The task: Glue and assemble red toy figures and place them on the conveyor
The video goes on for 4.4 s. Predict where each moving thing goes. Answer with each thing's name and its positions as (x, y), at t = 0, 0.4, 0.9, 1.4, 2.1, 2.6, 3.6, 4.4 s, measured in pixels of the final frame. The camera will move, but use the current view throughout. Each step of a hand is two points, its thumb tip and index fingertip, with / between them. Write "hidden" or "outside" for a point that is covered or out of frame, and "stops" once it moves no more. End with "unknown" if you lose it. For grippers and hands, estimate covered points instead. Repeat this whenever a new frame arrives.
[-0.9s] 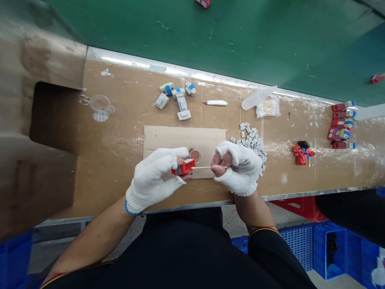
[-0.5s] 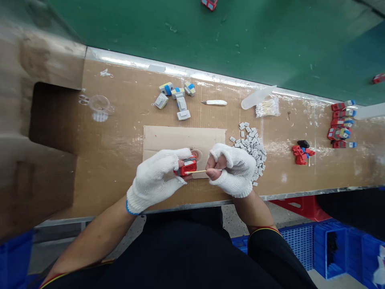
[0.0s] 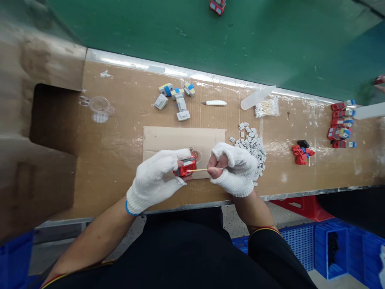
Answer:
red toy figure part: (186, 167) (188, 168) (186, 169) (187, 169) (188, 170) (182, 163) (172, 150) (185, 168)
wooden cotton swab: (200, 169) (199, 171) (203, 166) (204, 167) (202, 169) (224, 160) (201, 157) (200, 165)
right hand: (196, 166)/(219, 179) (191, 170)/(213, 181) (198, 163)/(219, 178) (196, 168)/(220, 178) (195, 170)/(220, 177) (228, 160)/(239, 169) (198, 156)/(206, 164) (197, 161)/(219, 176)

